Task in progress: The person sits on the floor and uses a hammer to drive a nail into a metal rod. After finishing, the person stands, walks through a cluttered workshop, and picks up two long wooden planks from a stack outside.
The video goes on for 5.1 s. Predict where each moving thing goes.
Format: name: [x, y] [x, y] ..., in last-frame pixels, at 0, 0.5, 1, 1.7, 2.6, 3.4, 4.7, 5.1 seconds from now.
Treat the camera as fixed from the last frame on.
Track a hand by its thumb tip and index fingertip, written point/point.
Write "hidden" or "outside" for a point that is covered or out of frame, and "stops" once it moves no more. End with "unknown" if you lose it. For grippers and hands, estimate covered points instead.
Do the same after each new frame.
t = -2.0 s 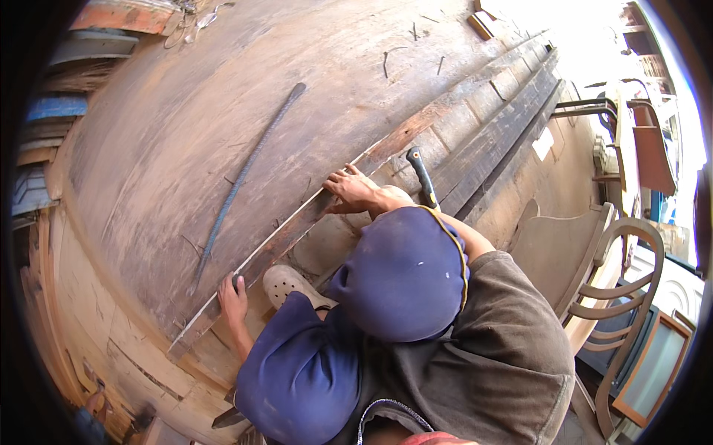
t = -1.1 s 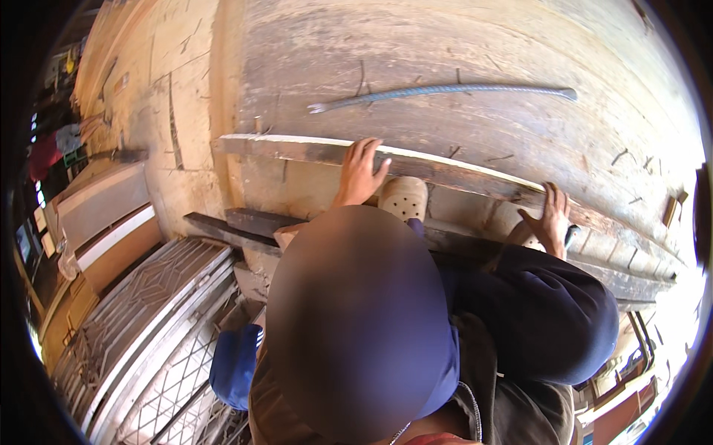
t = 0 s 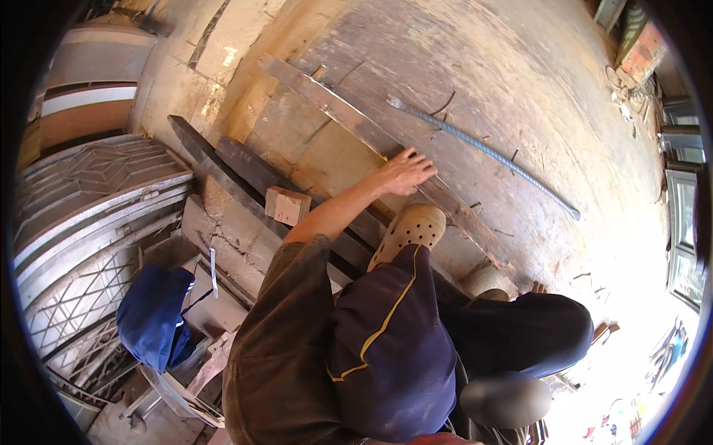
long weathered wooden plank: [443, 198] [474, 229] [509, 260] [498, 246] [452, 201] [433, 178] [526, 277] [530, 279]
left hand: [412, 188]/[434, 168] [299, 118]/[325, 85] [480, 245]/[508, 220] [443, 204]/[464, 190] [474, 246]/[499, 221] [444, 207]/[464, 189] [551, 263]/[566, 240] [504, 273]/[527, 259]
right hand: [532, 297]/[544, 288] [463, 228]/[477, 212] [518, 297]/[547, 281] [518, 266]/[525, 259] [528, 299]/[552, 287] [516, 274]/[533, 261] [535, 297]/[551, 293] [544, 305]/[555, 297]

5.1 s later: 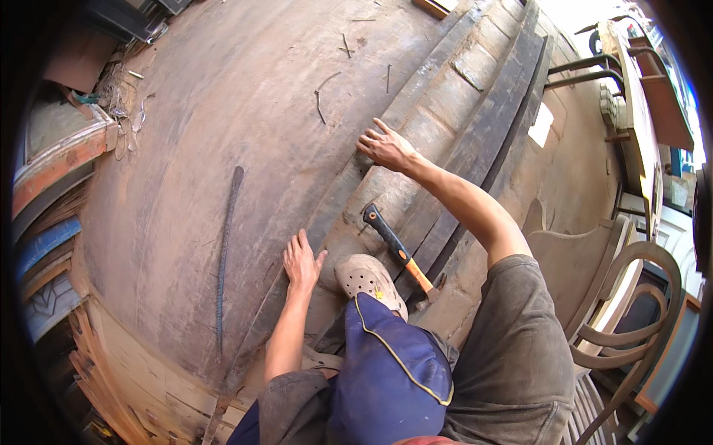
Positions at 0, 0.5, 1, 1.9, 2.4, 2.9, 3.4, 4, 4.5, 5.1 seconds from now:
long weathered wooden plank: [335, 200] [330, 221] [312, 245] [314, 236] [299, 233] [309, 247] [299, 274] [286, 289] [309, 252] [319, 235]
left hand: [323, 254]/[301, 231] [303, 285]/[286, 266] [276, 300]/[252, 277] [292, 299]/[269, 272] [286, 293]/[261, 273] [285, 302]/[265, 280] [289, 307]/[271, 286] [268, 333]/[249, 316] [308, 250]/[280, 228] [307, 239]/[287, 224]
right hand: [373, 158]/[359, 144] [358, 187]/[344, 175] [320, 230]/[311, 208] [345, 223]/[325, 201] [327, 214]/[312, 193] [342, 210]/[323, 199] [353, 229]/[330, 207] [322, 253]/[305, 243] [312, 259]/[293, 243] [404, 272]/[416, 259]

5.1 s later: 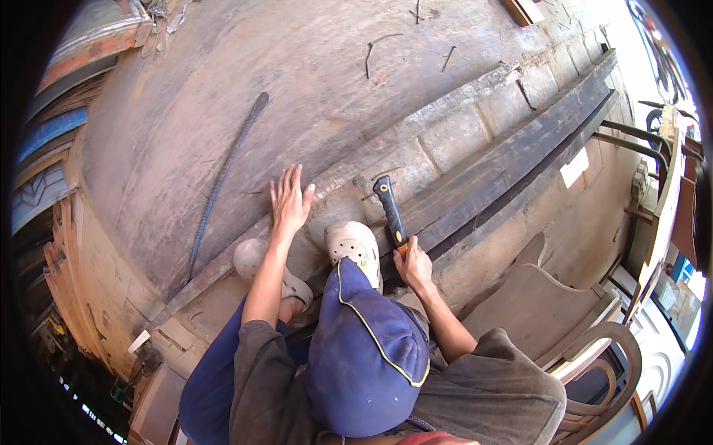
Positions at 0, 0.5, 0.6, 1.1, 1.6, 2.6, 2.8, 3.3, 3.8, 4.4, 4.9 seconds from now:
long weathered wooden plank: [324, 187] [344, 171] [344, 171] [344, 171] [344, 171] [344, 171] [344, 171] [342, 165] [338, 167] [336, 166] [342, 172]
claw hammer with orange and black handle: [398, 231] [445, 226] [439, 216] [431, 208] [504, 125] [502, 117] [509, 113] [466, 203] stops
left hand: [310, 187]/[296, 166] [334, 181]/[312, 155] [368, 192]/[364, 151] [441, 306]/[440, 287] [401, 165]/[381, 128] [395, 163]/[377, 128] [395, 165]/[379, 130] [372, 159]/[353, 138] [353, 182]/[343, 147] [350, 179]/[339, 138] [368, 175]/[336, 146]
right hand: [395, 252]/[410, 244] [424, 235]/[428, 238] [425, 227]/[431, 224] [437, 195]/[417, 193] [512, 111]/[500, 115] [515, 106]/[503, 111] [518, 105]/[509, 111] [469, 191]/[460, 199] [433, 186]/[446, 177] [382, 112]/[420, 130] [396, 132]/[413, 125]

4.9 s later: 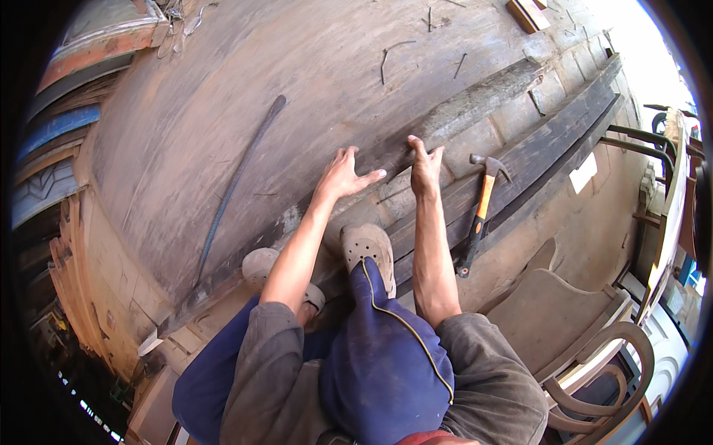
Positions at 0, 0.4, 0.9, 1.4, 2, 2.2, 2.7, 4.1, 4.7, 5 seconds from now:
long weathered wooden plank: [356, 176] [330, 200] [438, 100] stops
claw hammer with orange and black handle: [480, 216] [480, 216] [481, 213] [481, 214] [469, 206] [471, 208] [470, 245] [482, 247] [516, 211] [546, 180]
ribbed metal rod (rebar pry bar): [230, 189] [230, 189] [235, 180] [274, 133] hidden [668, 102] [612, 13] hidden outside outside
left hand: [383, 178]/[352, 149] [374, 176]/[354, 154] [248, 161]/[228, 157] [284, 128]/[278, 125] unknown
right hand: [412, 136]/[428, 130] [425, 146]/[437, 151] [469, 242]/[494, 236] [472, 238]/[494, 235] [465, 229]/[477, 226] [469, 231]/[478, 230] [467, 265]/[471, 258] [478, 264]/[479, 262] [522, 206]/[510, 211] [554, 163]/[543, 162]

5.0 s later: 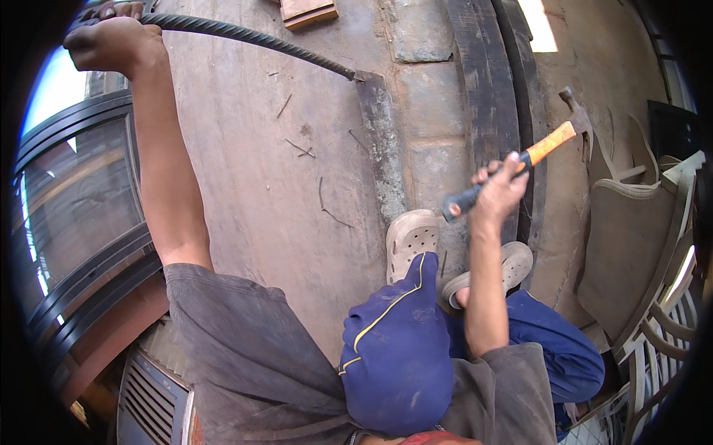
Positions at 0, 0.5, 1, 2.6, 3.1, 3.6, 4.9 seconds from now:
claw hammer with orange and black handle: [521, 162] [425, 157] [463, 173] [360, 140] [470, 177] [364, 146] [432, 184]
ribbed metal rod (rebar pry bar): [212, 28] [187, 23] [188, 42] [211, 39] [222, 44] [205, 45] [193, 63]
right hand: [509, 154]/[501, 162] [413, 159]/[412, 169] [454, 174]/[453, 184] [365, 138]/[364, 149] [464, 175]/[460, 186] [368, 146]/[368, 156] [422, 186]/[422, 195]

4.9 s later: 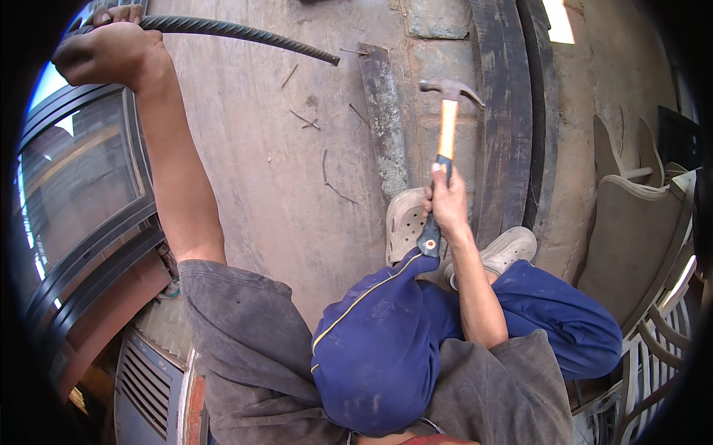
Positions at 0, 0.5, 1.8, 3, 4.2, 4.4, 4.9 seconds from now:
claw hammer with orange and black handle: [443, 162] [478, 159] [472, 160] [429, 138] [438, 137] [442, 140] [437, 131]
ribbed metal rod (rebar pry bar): [195, 24] [204, 28] [208, 19] [181, 42] stops
right hand: [434, 164]/[433, 173] [471, 159]/[469, 173] [465, 160]/[463, 172] [428, 135]/[421, 145] [435, 134]/[428, 147] [438, 136]/[433, 148] [422, 125]/[418, 136]

